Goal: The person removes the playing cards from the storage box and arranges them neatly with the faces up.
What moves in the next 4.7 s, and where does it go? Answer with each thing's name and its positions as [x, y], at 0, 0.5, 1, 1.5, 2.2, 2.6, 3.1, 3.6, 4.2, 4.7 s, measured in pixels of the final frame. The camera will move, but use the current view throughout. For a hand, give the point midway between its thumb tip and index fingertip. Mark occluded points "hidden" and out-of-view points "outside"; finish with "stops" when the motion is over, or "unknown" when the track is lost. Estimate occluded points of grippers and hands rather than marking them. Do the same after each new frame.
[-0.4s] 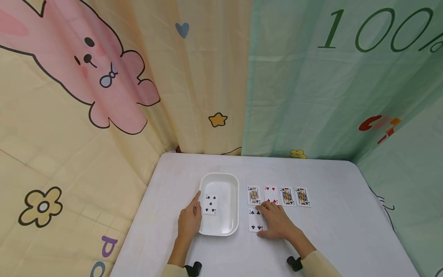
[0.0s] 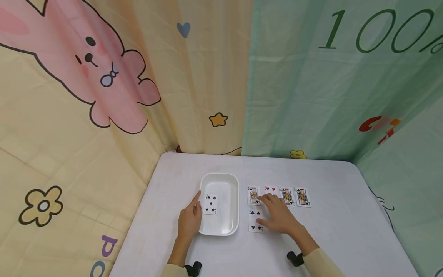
five of spades card: [211, 204] [211, 204] [211, 204] [211, 204] [211, 204] [210, 203] [210, 202] [215, 198] [239, 191] [266, 199]
right hand: [255, 210] [246, 194] [225, 193] [215, 197] [208, 206] [208, 206] [208, 204] [214, 199] [237, 193] [264, 202]

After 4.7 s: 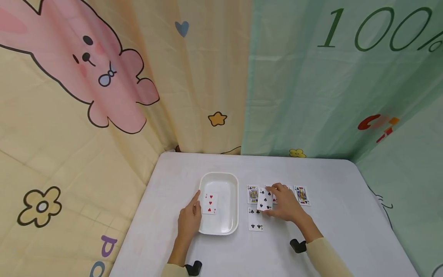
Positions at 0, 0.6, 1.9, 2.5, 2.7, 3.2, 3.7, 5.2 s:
five of spades card: [265, 199] [273, 216] stops
right hand: [264, 201] [272, 218] [274, 209] [251, 192] [240, 188] [218, 190] [209, 197] [207, 206]

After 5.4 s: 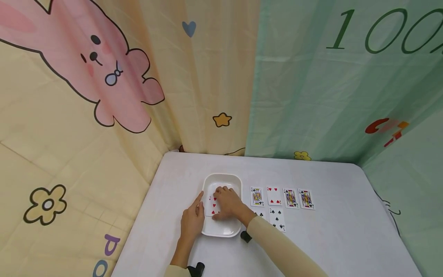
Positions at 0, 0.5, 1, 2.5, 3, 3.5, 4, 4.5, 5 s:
three of hearts card: [214, 205] [215, 203] [232, 197] [299, 218] [301, 219] [300, 219] [314, 222] [314, 222] [311, 217]
right hand: [211, 208] [212, 205] [230, 198] [298, 221] [300, 221] [299, 221] [314, 224] [313, 222] [304, 217]

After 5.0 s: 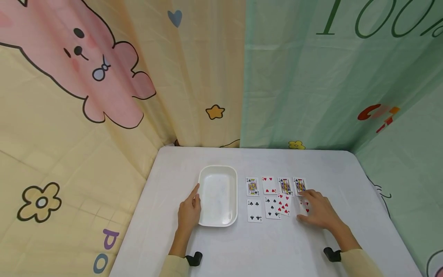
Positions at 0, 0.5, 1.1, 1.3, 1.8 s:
eight of hearts card: [284, 205] [284, 205] [283, 204] [285, 204] [293, 209]
right hand: [297, 206] [285, 205] [283, 204] [285, 205] [292, 212]

